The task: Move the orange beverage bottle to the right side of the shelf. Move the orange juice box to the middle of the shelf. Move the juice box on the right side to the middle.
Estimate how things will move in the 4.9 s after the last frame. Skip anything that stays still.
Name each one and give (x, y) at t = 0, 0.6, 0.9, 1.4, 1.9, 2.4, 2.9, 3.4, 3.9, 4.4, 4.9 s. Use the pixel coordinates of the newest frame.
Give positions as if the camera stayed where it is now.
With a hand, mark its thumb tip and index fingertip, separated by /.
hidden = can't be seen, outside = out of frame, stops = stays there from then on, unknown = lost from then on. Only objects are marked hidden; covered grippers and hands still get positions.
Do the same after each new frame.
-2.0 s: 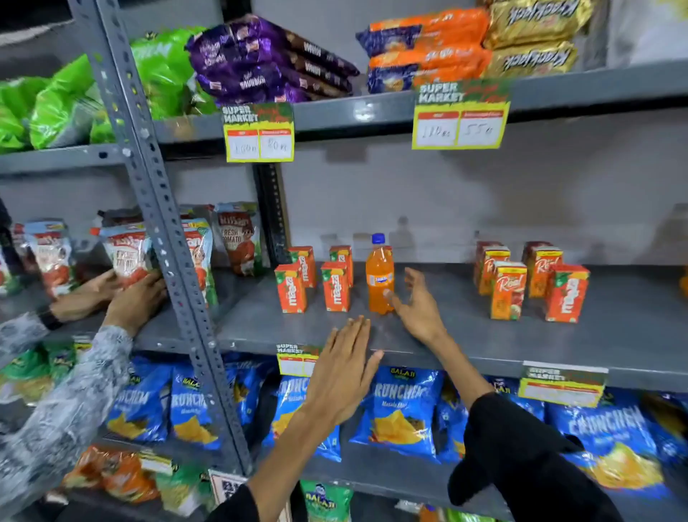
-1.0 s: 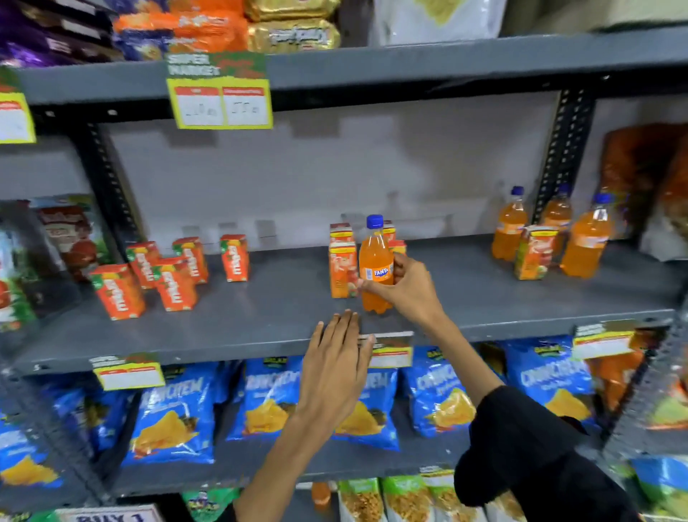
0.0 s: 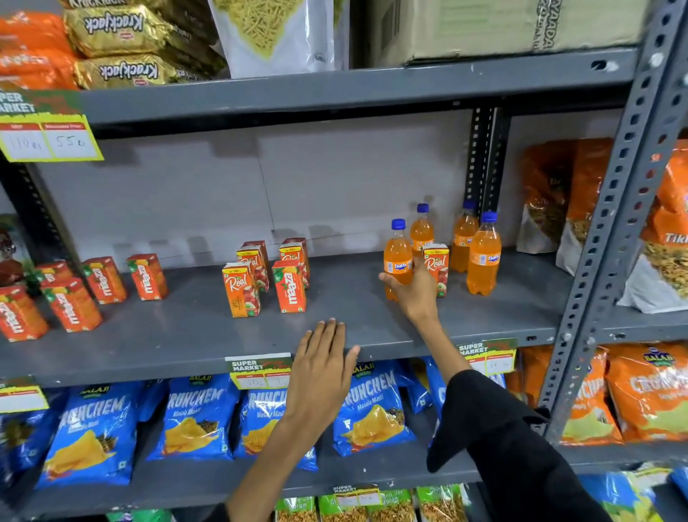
orange Maaza juice box: (289, 286) (289, 286) (288, 281) (264, 289) (124, 304) stops
Real juice box: (435, 269) (435, 269) (435, 269) (435, 269) (435, 269) (435, 269) (435, 269) (435, 269) (434, 265) (399, 283) (295, 283)
left hand: (352, 347)/(337, 331) (288, 350)/(273, 331) (248, 353)/(235, 332) (224, 358)/(218, 340) (94, 376)/(94, 351) (73, 372)/(80, 353) (128, 373)/(131, 351) (313, 358)/(297, 336) (324, 351)/(308, 338) (311, 355)/(294, 334) (259, 357)/(250, 338)
right hand: (382, 275)/(400, 262) (332, 300)/(349, 277) (267, 298)/(298, 281) (239, 301)/(266, 290) (93, 317)/(122, 307) (100, 312)/(137, 294) (158, 302)/(180, 289) (394, 292)/(417, 283) (419, 285)/(440, 272) (379, 301)/(398, 292) (278, 302)/(302, 292)

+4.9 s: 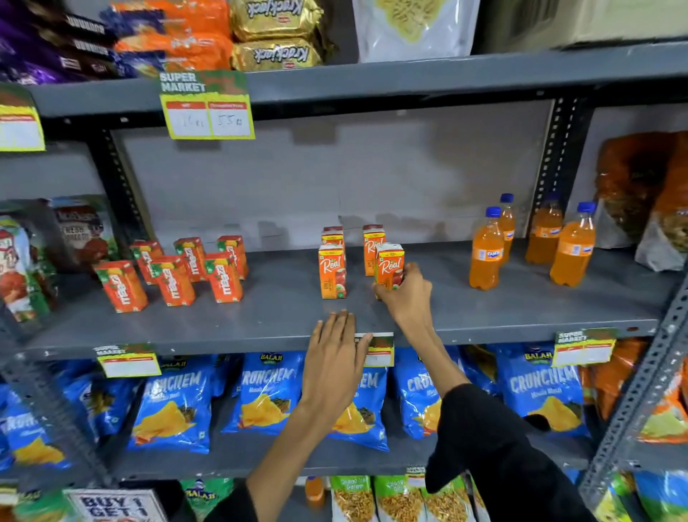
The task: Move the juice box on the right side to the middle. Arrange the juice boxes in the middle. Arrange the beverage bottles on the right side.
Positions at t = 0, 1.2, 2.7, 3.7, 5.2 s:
Real juice box: (389, 268) (368, 271) (368, 271) (380, 267) (381, 270)
left hand: (367, 336)/(349, 318) (168, 297)/(160, 290) (191, 297)/(154, 290) (350, 289)/(323, 282) (509, 274)/(480, 267)
right hand: (374, 285)/(395, 277) (210, 291)/(245, 270) (221, 294)/(253, 275) (367, 293)/(397, 279) (559, 271)/(578, 261)

